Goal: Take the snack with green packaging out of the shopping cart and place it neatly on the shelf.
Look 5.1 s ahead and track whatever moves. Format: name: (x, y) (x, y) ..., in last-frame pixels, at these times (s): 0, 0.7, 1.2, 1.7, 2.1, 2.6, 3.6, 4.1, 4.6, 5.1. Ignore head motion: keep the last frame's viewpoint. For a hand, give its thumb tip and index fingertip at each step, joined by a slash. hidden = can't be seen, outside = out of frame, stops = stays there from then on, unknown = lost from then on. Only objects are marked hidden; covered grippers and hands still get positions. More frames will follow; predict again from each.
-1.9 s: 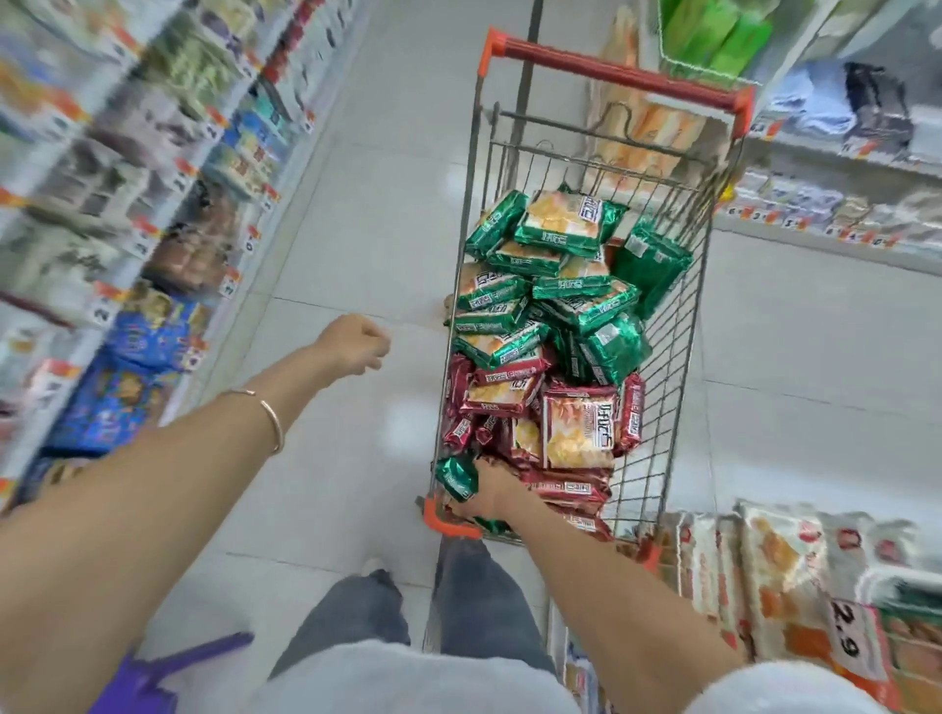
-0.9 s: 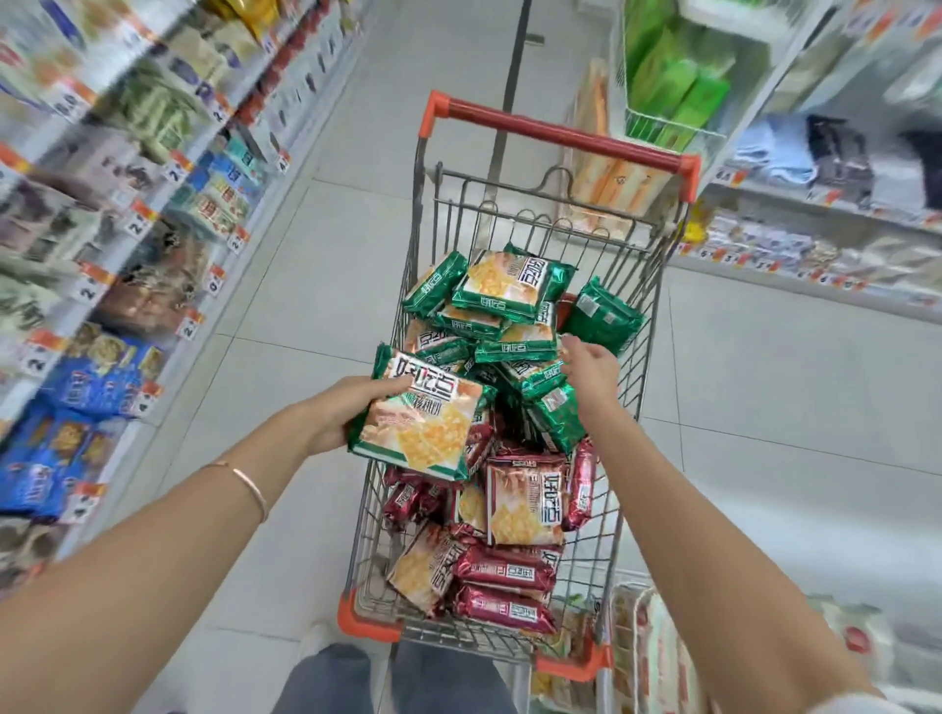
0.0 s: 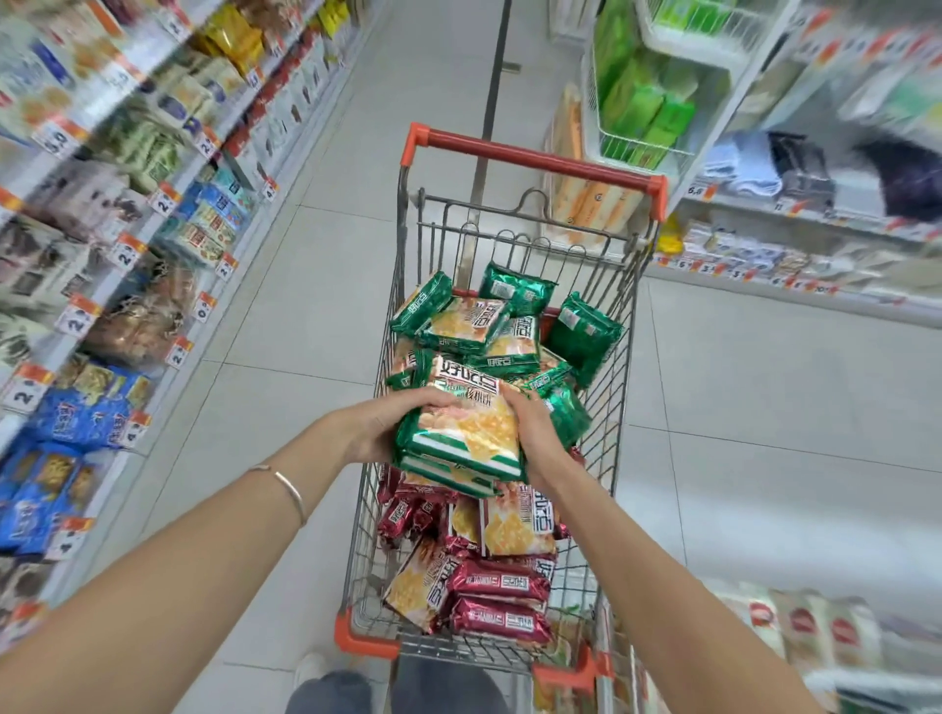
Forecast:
green cracker pack: (449, 471) (570, 661) outside outside outside outside outside stops
green cracker pack: (468, 417) (637, 625) hidden hidden outside outside outside stops
left hand: (467, 406)/(461, 427) (621, 649)/(586, 557) unknown
right hand: (497, 382)/(508, 398) (646, 708)/(613, 654) unknown

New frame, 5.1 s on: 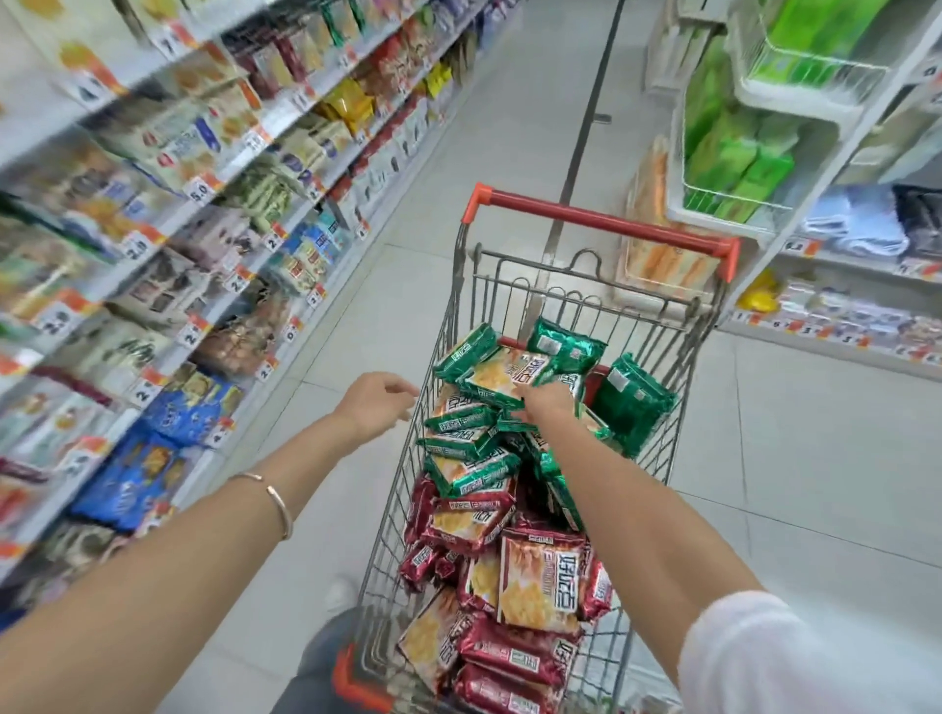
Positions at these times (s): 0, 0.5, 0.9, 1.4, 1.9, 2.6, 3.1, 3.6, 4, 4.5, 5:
green cracker pack: (505, 377) (510, 459) (426, 427) (479, 458) (480, 582) hidden hidden hidden hidden hidden hidden
green cracker pack: (559, 392) (559, 392) (542, 402) (508, 409) (522, 508) hidden hidden hidden hidden hidden hidden
left hand: (408, 397)/(419, 397) (523, 418)/(480, 412) (411, 375)/(421, 414) (479, 382)/(490, 426) (486, 494)/(484, 495) unknown
right hand: (514, 388)/(526, 401) (557, 414)/(553, 427) (561, 408)/(577, 423) (552, 414)/(543, 410) (570, 489)/(524, 526) unknown

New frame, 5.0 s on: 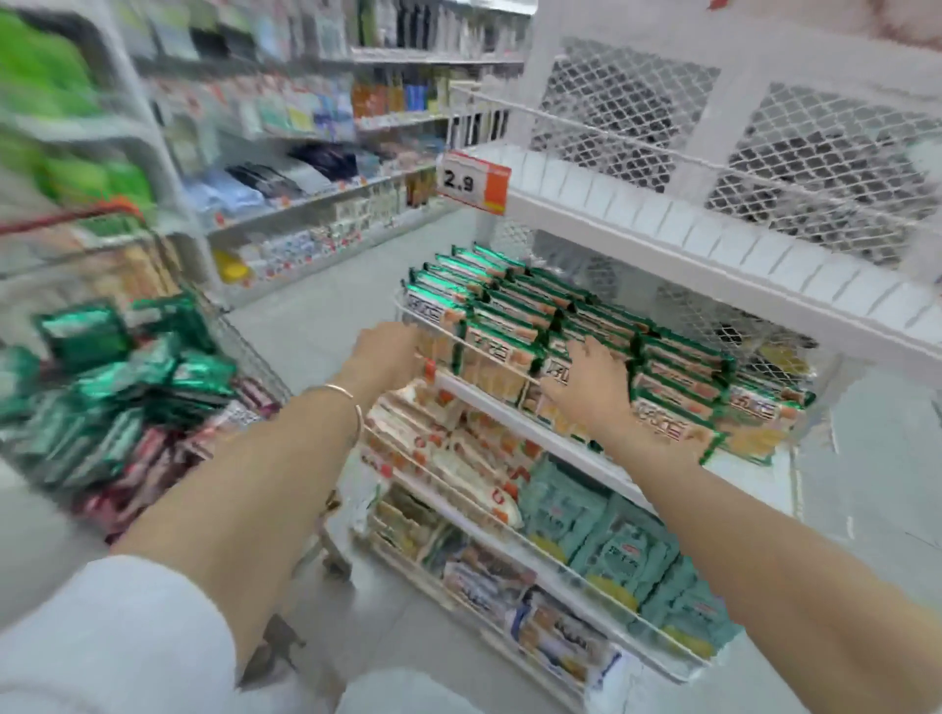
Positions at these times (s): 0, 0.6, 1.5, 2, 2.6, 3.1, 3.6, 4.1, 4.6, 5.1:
green cracker pack: hidden (104, 347) (118, 350) (97, 318) (4, 383) (31, 375) (88, 350) (85, 370) (356, 389) (756, 452)
green cracker pack: (190, 371) (190, 371) (190, 371) (190, 371) (195, 398) (174, 313) (108, 312) (115, 330) (383, 339) (788, 404)
left hand: (417, 362)/(423, 336) (43, 410)/(56, 403) (18, 418)/(34, 413) (80, 332)/(90, 362) outside/(3, 393) outside/(15, 384) (38, 337)/(65, 367) (49, 311)/(76, 343) (350, 294)/(374, 349) (814, 382)/(695, 366)
right hand: (543, 376)/(572, 346) (237, 379)/(249, 356) (179, 363)/(175, 354) (155, 345)/(173, 356) (173, 385)/(189, 380) (193, 283)/(197, 289) (134, 278)/(140, 299) (151, 289)/(152, 341) (387, 335)/(395, 349) (802, 408)/(769, 412)

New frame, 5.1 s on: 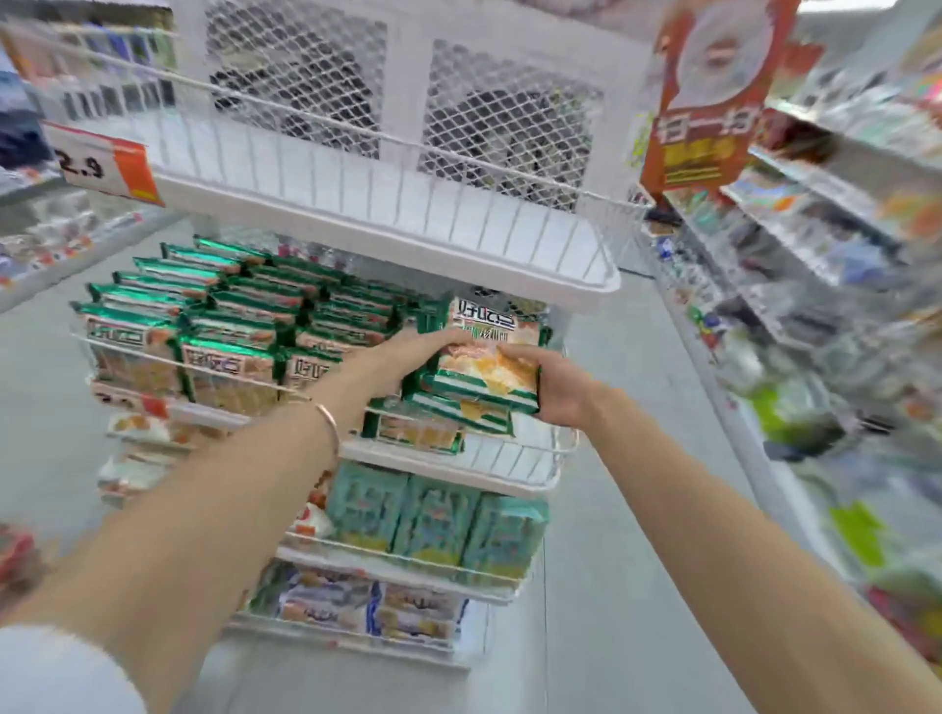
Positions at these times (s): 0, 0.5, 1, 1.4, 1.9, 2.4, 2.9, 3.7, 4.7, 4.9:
green cracker pack: (465, 408) (516, 399) (514, 366) (514, 364) stops
green cracker pack: (487, 353) (539, 362) (506, 403) (499, 401) (492, 396) (488, 400) (488, 400) hidden hidden hidden
left hand: (488, 332)/(422, 333) (534, 353)/(489, 310) (493, 410)/(478, 335) (488, 411)/(477, 334) (474, 413)/(479, 337) (434, 405)/(407, 321) (8, 628)/outside outside outside outside
right hand: (494, 356)/(480, 364) (534, 376)/(526, 370) (505, 390)/(511, 395) (497, 409)/(520, 369) (482, 422)/(511, 351) (478, 361)/(482, 325) (205, 443)/(210, 387) outside outside outside

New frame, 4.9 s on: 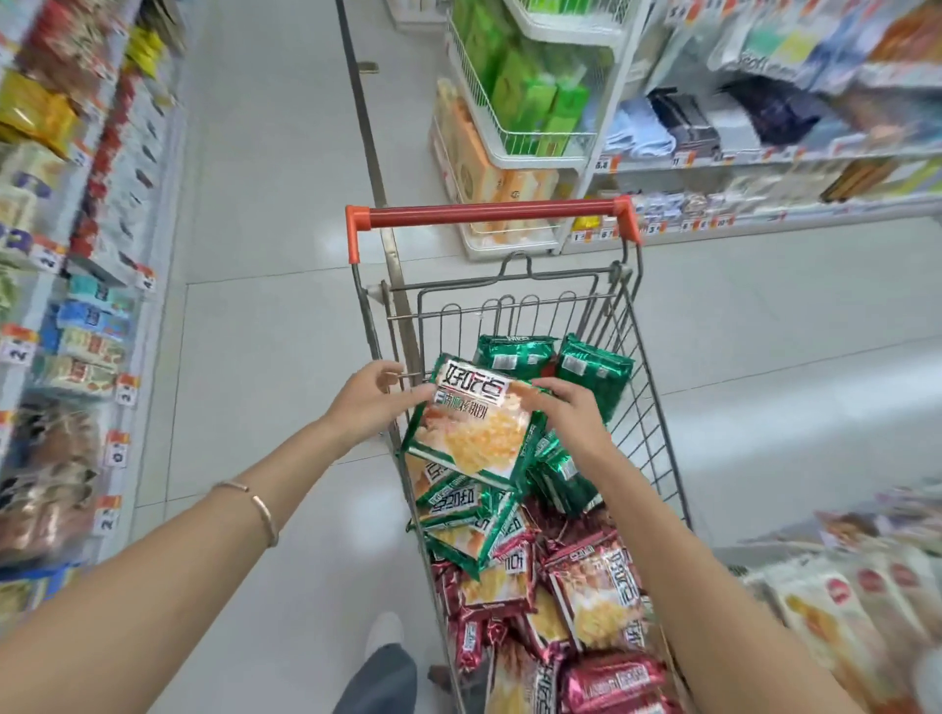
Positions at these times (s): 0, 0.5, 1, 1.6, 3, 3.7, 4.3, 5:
green cracker pack: (474, 421) (485, 433) (484, 448) (483, 491) hidden hidden hidden hidden
green cracker pack: (555, 450) (554, 456) (558, 455) (626, 483) hidden hidden hidden hidden
left hand: (433, 390)/(409, 376) (472, 420)/(485, 438) (480, 435)/(480, 453) (487, 485)/(441, 485) unknown
right hand: (523, 396)/(519, 388) (547, 464)/(568, 430) (579, 480)/(583, 444) (666, 523)/(691, 449) unknown

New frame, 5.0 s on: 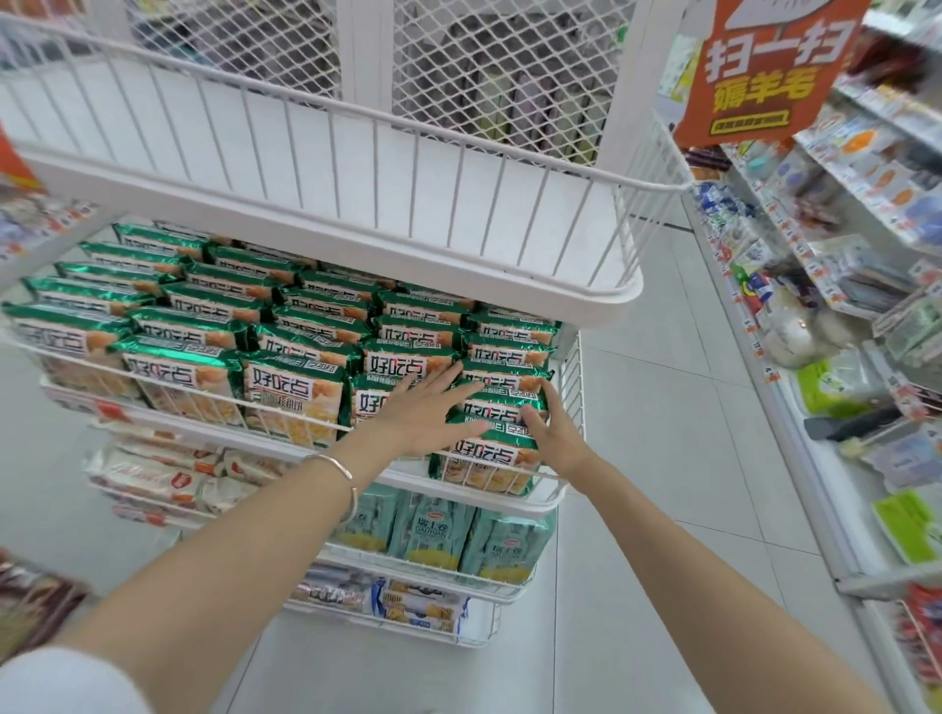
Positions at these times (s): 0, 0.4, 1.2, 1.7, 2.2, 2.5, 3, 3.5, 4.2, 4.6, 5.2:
left hand: (487, 425)/(482, 380) (481, 432)/(484, 372) outside outside outside outside outside outside outside outside outside
right hand: (521, 405)/(536, 378) (510, 428)/(497, 392) (159, 419)/(148, 376) outside outside outside outside outside outside outside outside

